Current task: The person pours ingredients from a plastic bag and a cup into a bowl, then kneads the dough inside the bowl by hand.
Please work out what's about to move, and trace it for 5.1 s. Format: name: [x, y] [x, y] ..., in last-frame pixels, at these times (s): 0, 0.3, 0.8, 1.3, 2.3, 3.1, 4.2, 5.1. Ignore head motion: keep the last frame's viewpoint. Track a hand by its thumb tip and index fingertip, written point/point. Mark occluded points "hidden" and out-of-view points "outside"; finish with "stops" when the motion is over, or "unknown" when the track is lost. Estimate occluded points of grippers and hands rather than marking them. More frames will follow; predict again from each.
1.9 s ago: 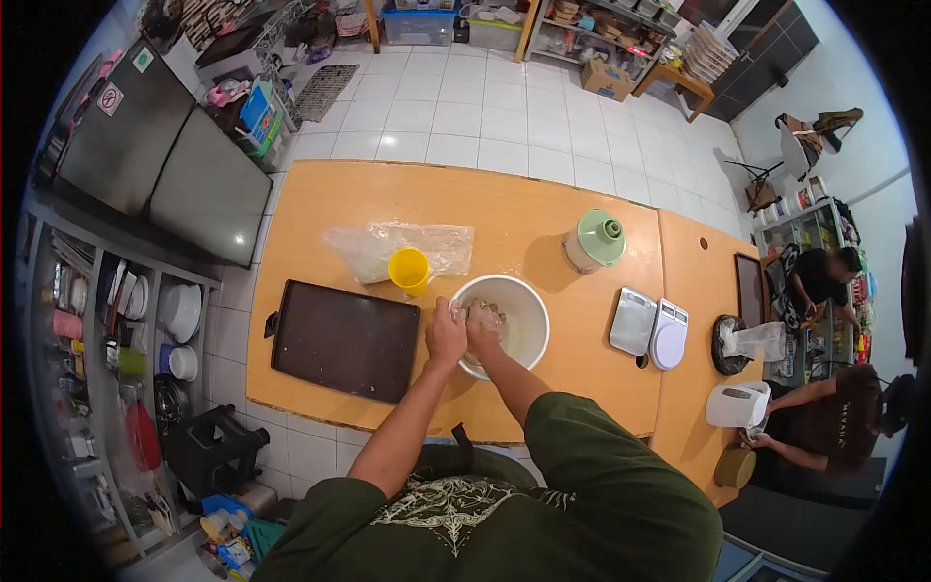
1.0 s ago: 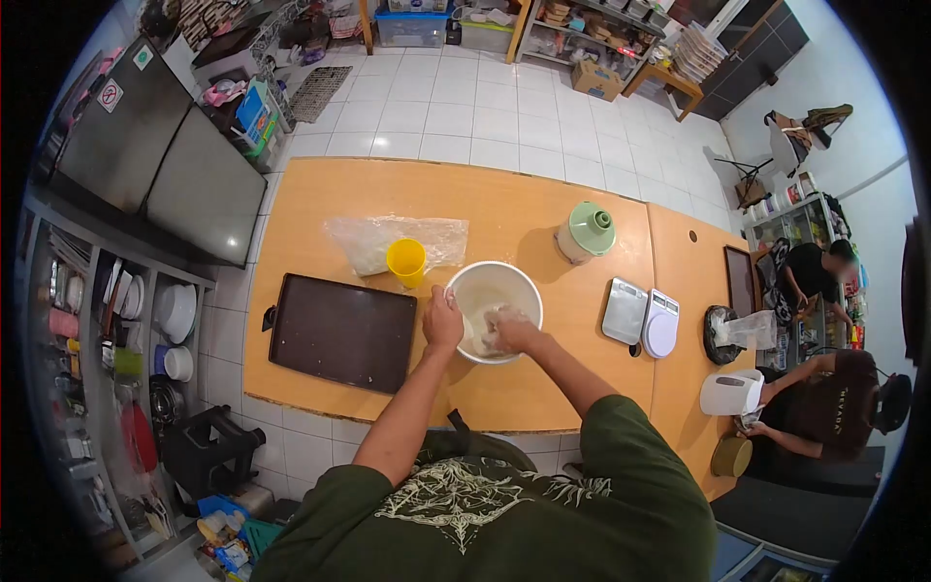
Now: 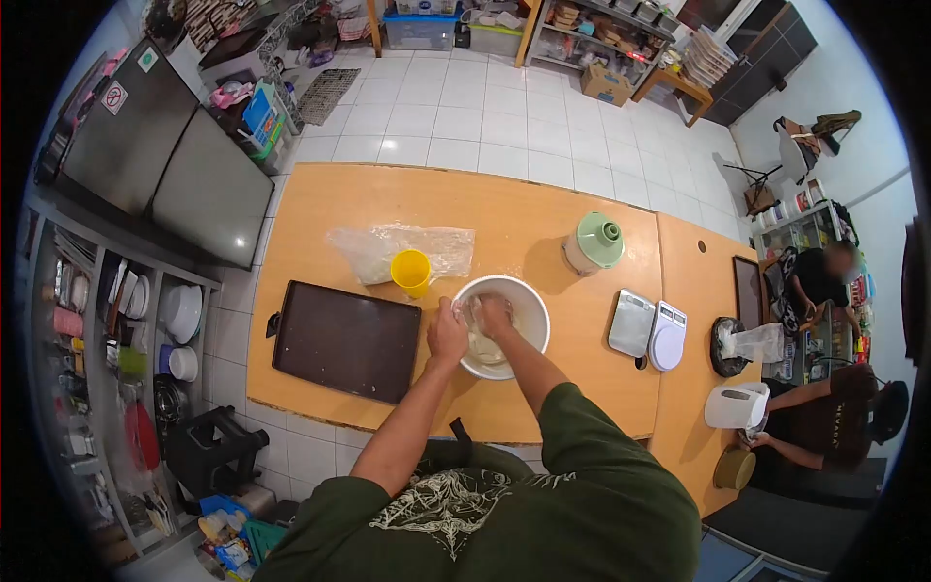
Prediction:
yellow plastic cup: [412, 272] [412, 272] [412, 272] [409, 273] [461, 293] [469, 290] [472, 294] [447, 282]
left hand: [459, 300]/[451, 305] [456, 296]/[449, 300] [419, 302]/[393, 293] [429, 284]/[402, 261] [468, 311]/[465, 267] [478, 307]/[484, 265] [481, 303]/[491, 270] [451, 295]/[437, 259]
right hand: [472, 298]/[479, 301] [483, 293]/[487, 286] [476, 297]/[476, 295] [469, 304]/[464, 302] [504, 285]/[493, 287] [515, 277]/[498, 276] [514, 281]/[501, 280] [496, 321]/[498, 315]

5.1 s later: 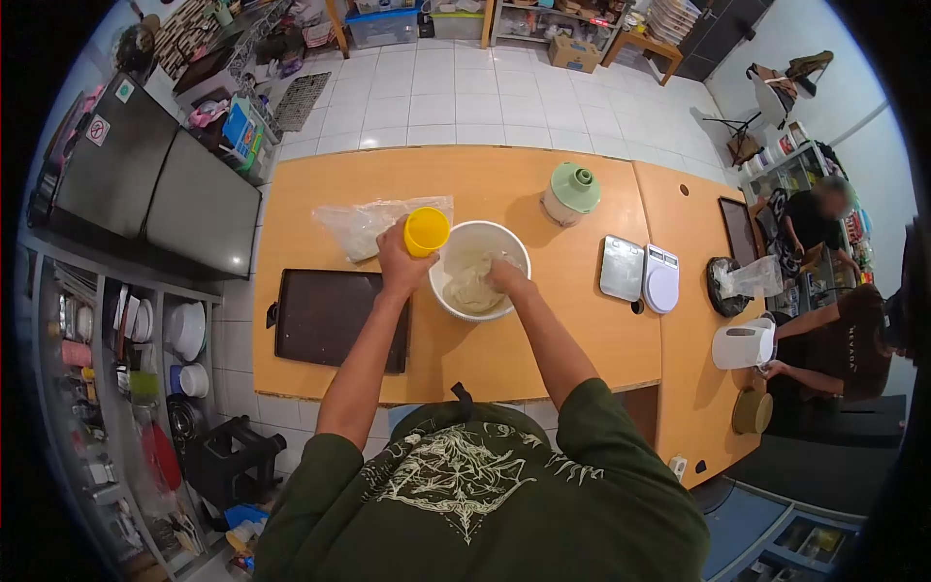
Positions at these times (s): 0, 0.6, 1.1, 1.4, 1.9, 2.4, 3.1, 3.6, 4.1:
yellow plastic cup: [423, 233] [402, 235] stops
lump of pale dough: [471, 290] [467, 288] [468, 285] [469, 281] [475, 277] [492, 267] [468, 283] [466, 263] [462, 266]
left hand: [431, 249]/[413, 215] [418, 244]/[396, 224] [420, 249]/[400, 232] [409, 261]/[395, 256] [449, 267]/[440, 265] stops
right hand: [482, 276]/[484, 271] [470, 291]/[475, 264] [470, 284]/[476, 279] [470, 285]/[480, 257] [465, 288]/[453, 262] [488, 271]/[480, 255] [465, 273]/[466, 267] [472, 262]/[472, 257] [468, 273]/[472, 237]

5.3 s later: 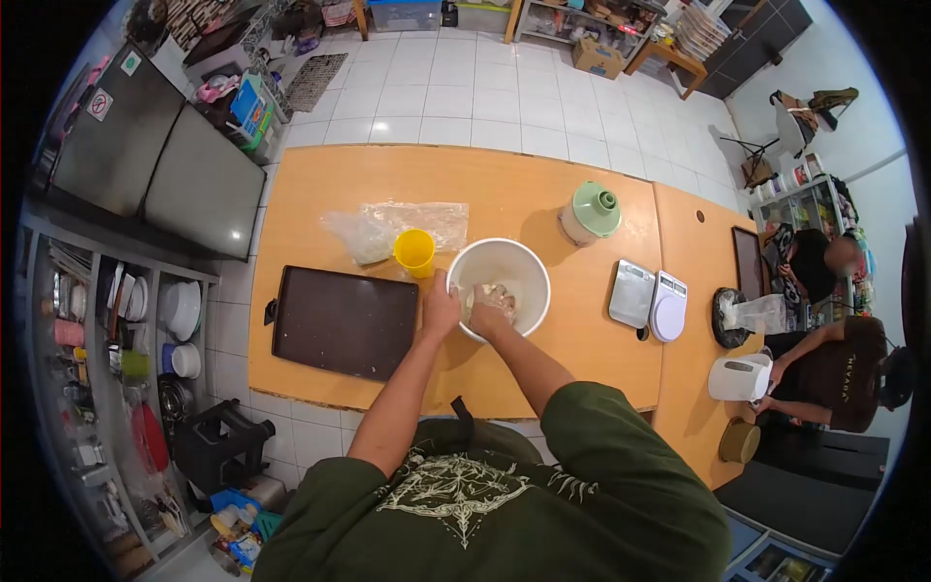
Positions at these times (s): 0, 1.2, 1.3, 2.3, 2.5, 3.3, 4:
right hand: [477, 308]/[484, 282] [468, 310]/[485, 272] [477, 318]/[501, 279] [468, 277]/[479, 269] [472, 273]/[478, 262] [491, 319]/[492, 311] [470, 302]/[471, 300]

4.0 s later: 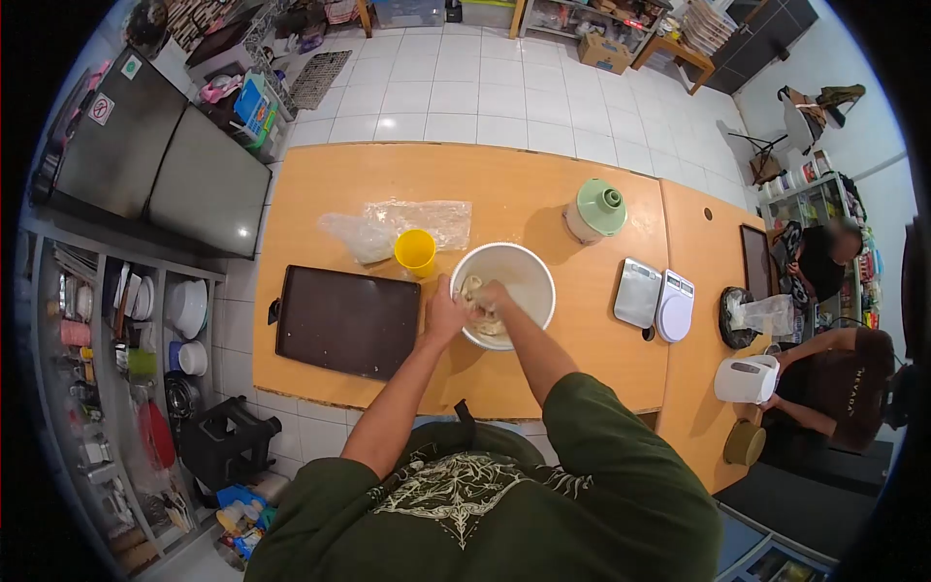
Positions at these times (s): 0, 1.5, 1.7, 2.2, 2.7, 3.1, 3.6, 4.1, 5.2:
right hand: [473, 302]/[474, 300] [473, 313]/[481, 304] [468, 305]/[477, 302] [480, 274]/[474, 280] [503, 275]/[510, 274] [484, 285]/[486, 282] [470, 327]/[479, 328] [467, 292]/[466, 301] [491, 274]/[492, 276]

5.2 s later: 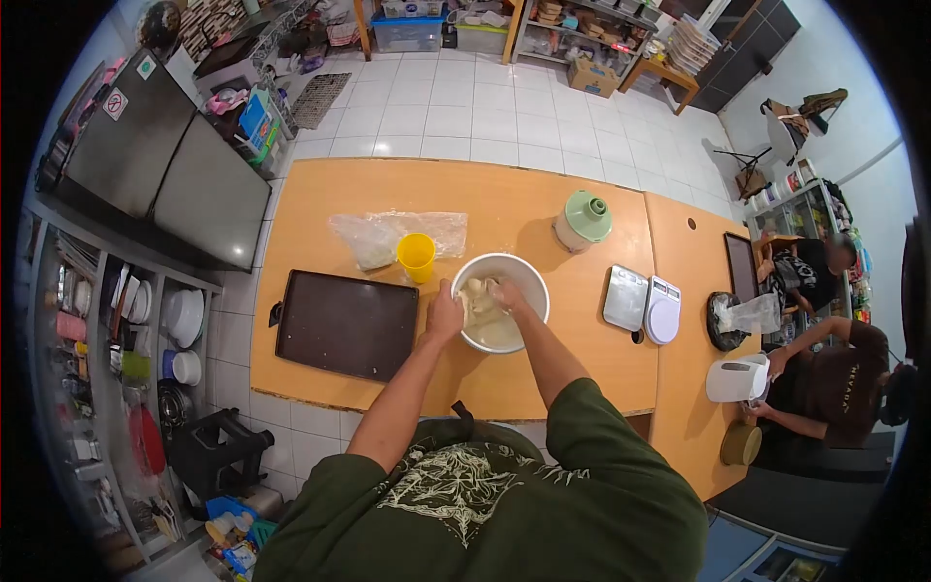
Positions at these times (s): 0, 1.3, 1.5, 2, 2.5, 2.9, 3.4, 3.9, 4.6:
right hand: [486, 280]/[486, 283] [477, 289]/[462, 299] [490, 286]/[487, 288] [471, 313]/[479, 303] [473, 309]/[483, 308] [477, 320]/[478, 302] [476, 321]/[482, 317] [479, 317]/[485, 314] [490, 313]/[497, 285]

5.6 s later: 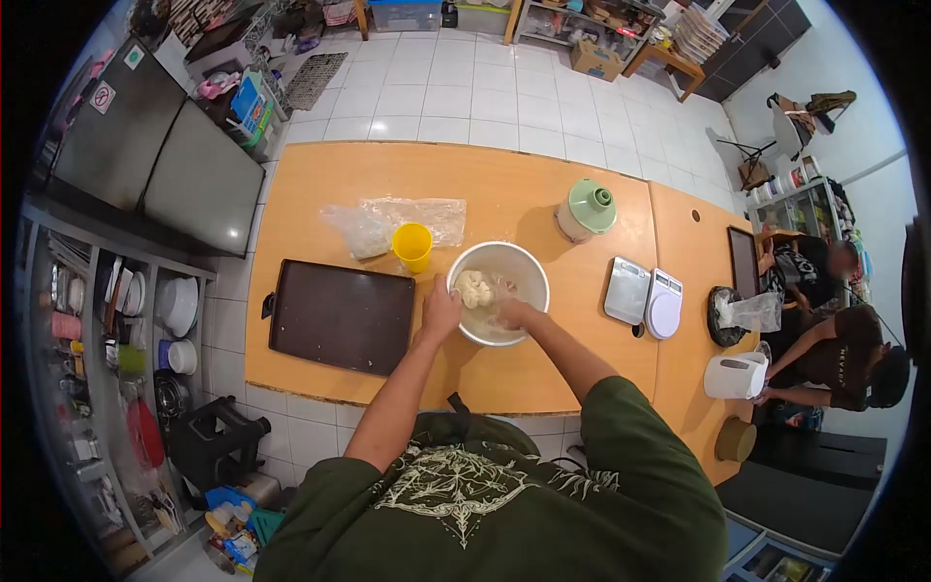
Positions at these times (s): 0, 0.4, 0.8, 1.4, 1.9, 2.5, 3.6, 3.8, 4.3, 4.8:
right hand: [493, 322]/[489, 288] [491, 310]/[495, 302] [496, 301]/[500, 291] [494, 300]/[498, 292] [477, 313]/[487, 277] [466, 292]/[476, 272] [483, 302]/[484, 294] [477, 295]/[477, 291] [481, 279]/[485, 277] [465, 291]/[468, 308]

